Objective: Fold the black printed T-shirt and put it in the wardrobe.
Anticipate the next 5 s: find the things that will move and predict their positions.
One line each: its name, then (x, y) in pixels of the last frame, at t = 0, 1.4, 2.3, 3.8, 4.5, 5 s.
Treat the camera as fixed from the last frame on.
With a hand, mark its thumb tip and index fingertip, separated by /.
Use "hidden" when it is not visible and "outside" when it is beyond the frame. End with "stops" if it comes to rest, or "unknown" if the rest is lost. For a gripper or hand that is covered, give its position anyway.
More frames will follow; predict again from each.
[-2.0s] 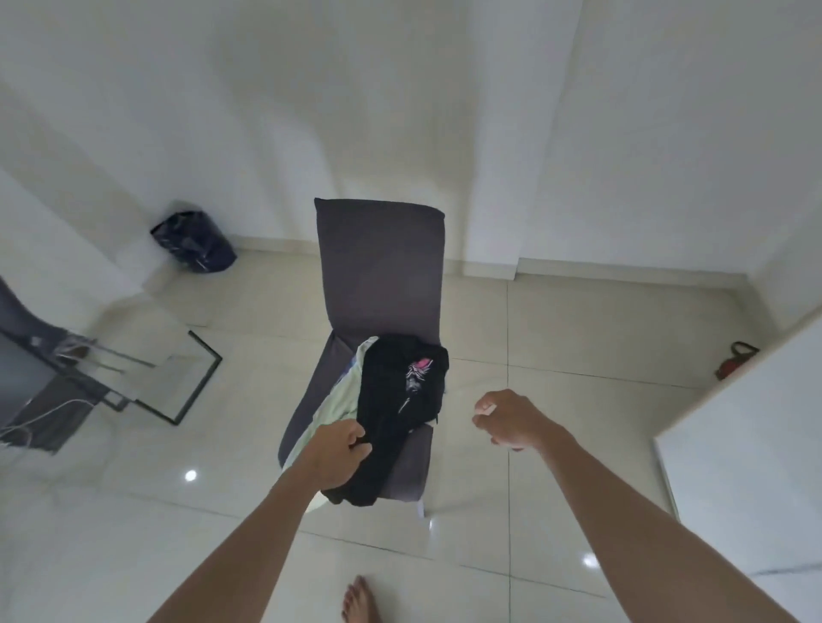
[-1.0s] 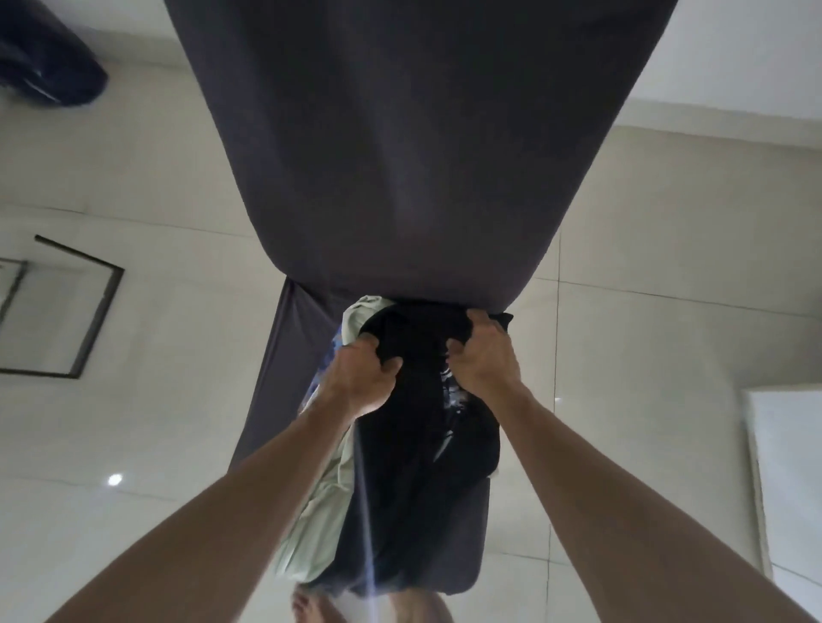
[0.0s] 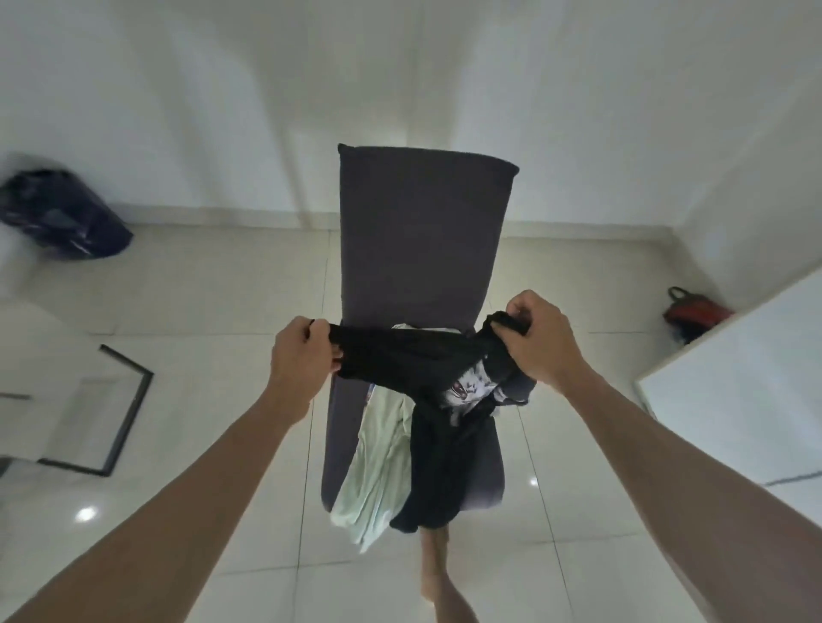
black T-shirt with cat print: (439, 396) outside outside outside outside outside
right hand: (496, 325)/(508, 322) outside outside outside outside outside

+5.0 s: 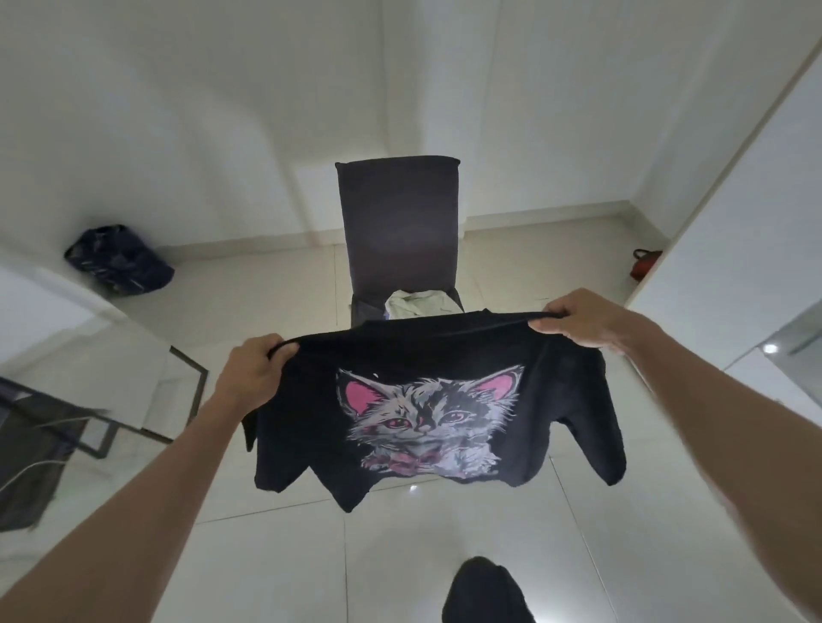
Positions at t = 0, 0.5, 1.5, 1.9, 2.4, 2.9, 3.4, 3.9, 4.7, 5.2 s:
black T-shirt with cat print: (430, 407) (426, 356) (417, 352) (415, 349) (408, 343) (409, 351) (402, 347) (405, 345) (405, 339) (420, 340)
left hand: (291, 343)/(282, 367) (345, 319)/(346, 322) (368, 308)/(354, 302) (371, 355)/(364, 346) (347, 372)/(350, 370) (347, 387)/(355, 378) (353, 400)/(364, 385) (358, 362)/(365, 359) (365, 300)/(377, 291) (413, 298)/(422, 292)
right hand: (531, 325)/(556, 339) (501, 299)/(500, 306) (443, 291)/(450, 284) (423, 340)/(429, 330) (383, 389)/(393, 385) (358, 408)/(366, 409) (365, 405)/(365, 402) (387, 399)/(387, 400) (394, 405)/(394, 400) (425, 392)/(420, 402)

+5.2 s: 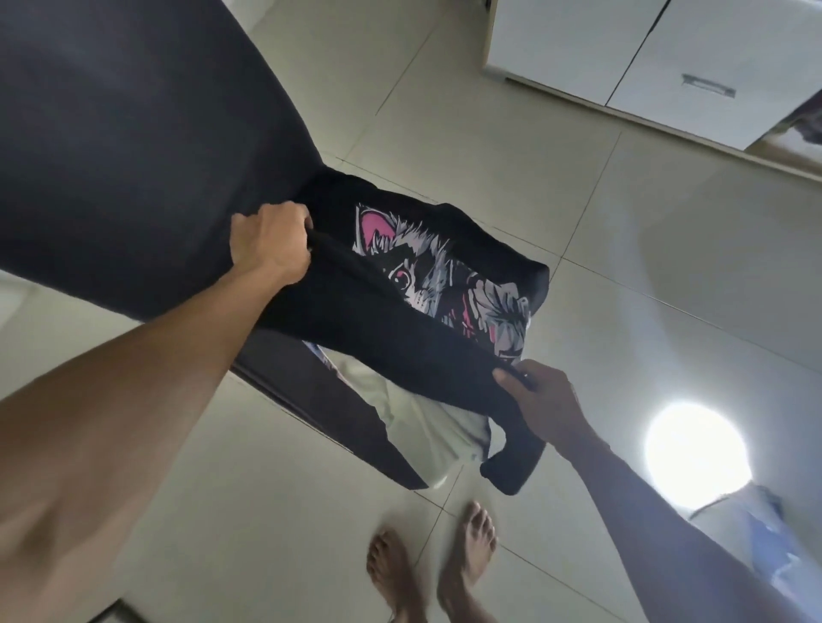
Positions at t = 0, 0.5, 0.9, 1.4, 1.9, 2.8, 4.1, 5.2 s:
black T-shirt with cat print: (401, 302) (395, 283) (384, 276) (386, 286) (406, 290) (407, 285) (404, 292) (367, 289)
left hand: (305, 245)/(305, 219) (308, 249)/(274, 226) (281, 286)/(264, 292) (260, 297)/(254, 304) (296, 273)/(273, 260) (446, 278)/(438, 279) (454, 396)/(446, 384) (263, 308)/(251, 318)
right hand: (498, 370)/(508, 390) (435, 319)/(448, 304) (392, 286)/(405, 288) (437, 345)/(456, 333) (505, 339)/(520, 344) (534, 350)/(536, 326) (537, 432)/(527, 421) (354, 251)/(368, 247)

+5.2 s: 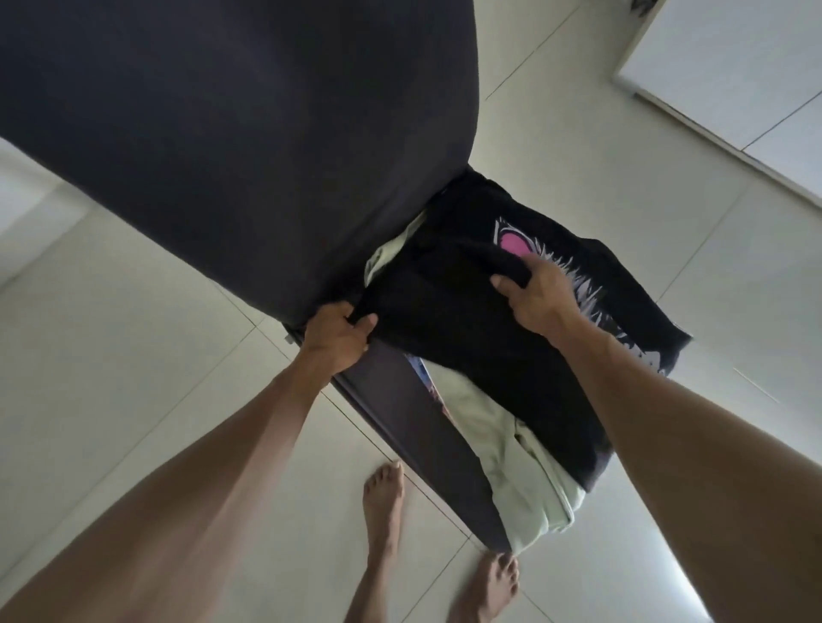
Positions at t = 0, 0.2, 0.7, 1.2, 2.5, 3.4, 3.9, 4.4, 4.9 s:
black T-shirt with cat print: (501, 324) (506, 319) (515, 321) (516, 324) (528, 319) (519, 314) (527, 329) (527, 329) (517, 321)
left hand: (376, 315)/(362, 324) (367, 298)/(357, 307) (370, 308)/(328, 300) (458, 322)/(446, 267) (423, 283)/(429, 238) (431, 259)/(415, 252) (461, 305)/(426, 305) (519, 367)/(478, 324) (641, 296)/(642, 266)
right hand: (496, 277)/(508, 274) (512, 274)/(534, 269) (515, 286)/(537, 272) (504, 254)/(517, 242) (505, 347)/(490, 295) (515, 342)/(544, 330) (563, 365)/(581, 340) (592, 368)/(610, 357) (676, 311)/(675, 292)

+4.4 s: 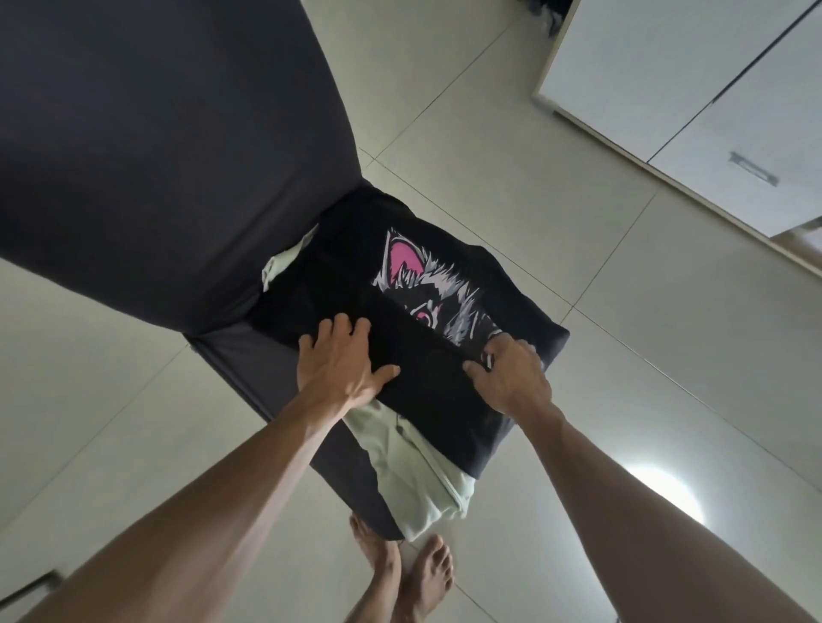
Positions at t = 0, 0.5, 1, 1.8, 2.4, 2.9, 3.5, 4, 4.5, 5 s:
black T-shirt with cat print: (408, 328) (403, 321) (443, 326) (464, 330) (410, 329) (416, 344) (411, 340) (406, 325) (403, 322) (399, 320)
left hand: (398, 363)/(365, 325) (508, 294)/(513, 268) (531, 284)/(517, 279) (493, 239)/(483, 232) (373, 251)/(376, 253) (325, 283)/(332, 270) (364, 319)/(368, 314) (319, 308)/(325, 284) (298, 331)/(300, 317) (269, 332)/(270, 331)
right hand: (466, 361)/(485, 350) (546, 307)/(550, 290) (553, 293)/(553, 300) (623, 331)/(630, 334) (592, 422)/(593, 406) (564, 464)/(563, 424) (511, 413)/(519, 410) (383, 347)/(389, 301) (349, 332)/(352, 298) (355, 342)/(357, 322)

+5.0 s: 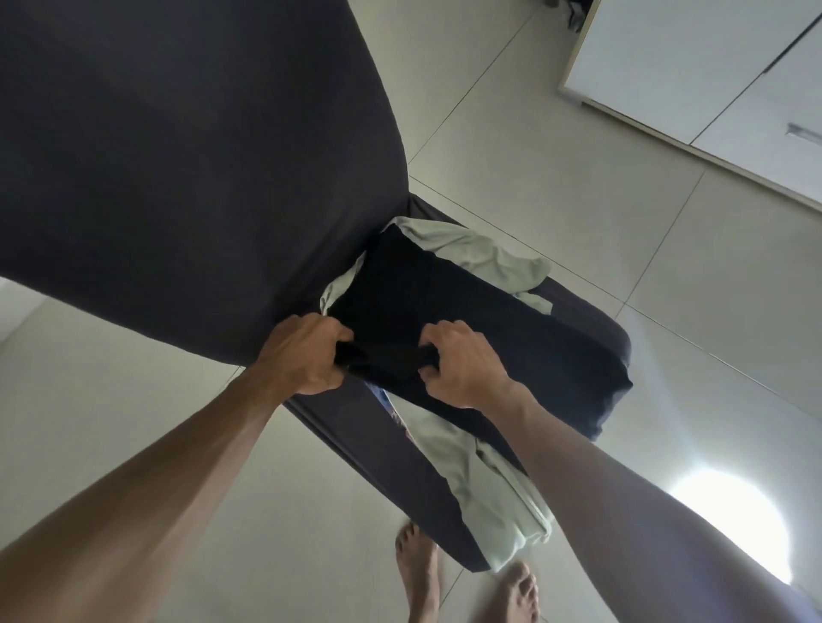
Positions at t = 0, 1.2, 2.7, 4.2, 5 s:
black T-shirt with cat print: (469, 340) (466, 351) (463, 355) (482, 370) (521, 380)
left hand: (335, 364)/(340, 364) (360, 289)/(361, 303) (335, 337)/(303, 349) (536, 461)/(527, 490) (588, 460)/(583, 473)
right hand: (424, 367)/(423, 346) (476, 287)/(474, 311) (477, 311)/(500, 288) (607, 374)/(631, 385) (621, 413)/(605, 407)

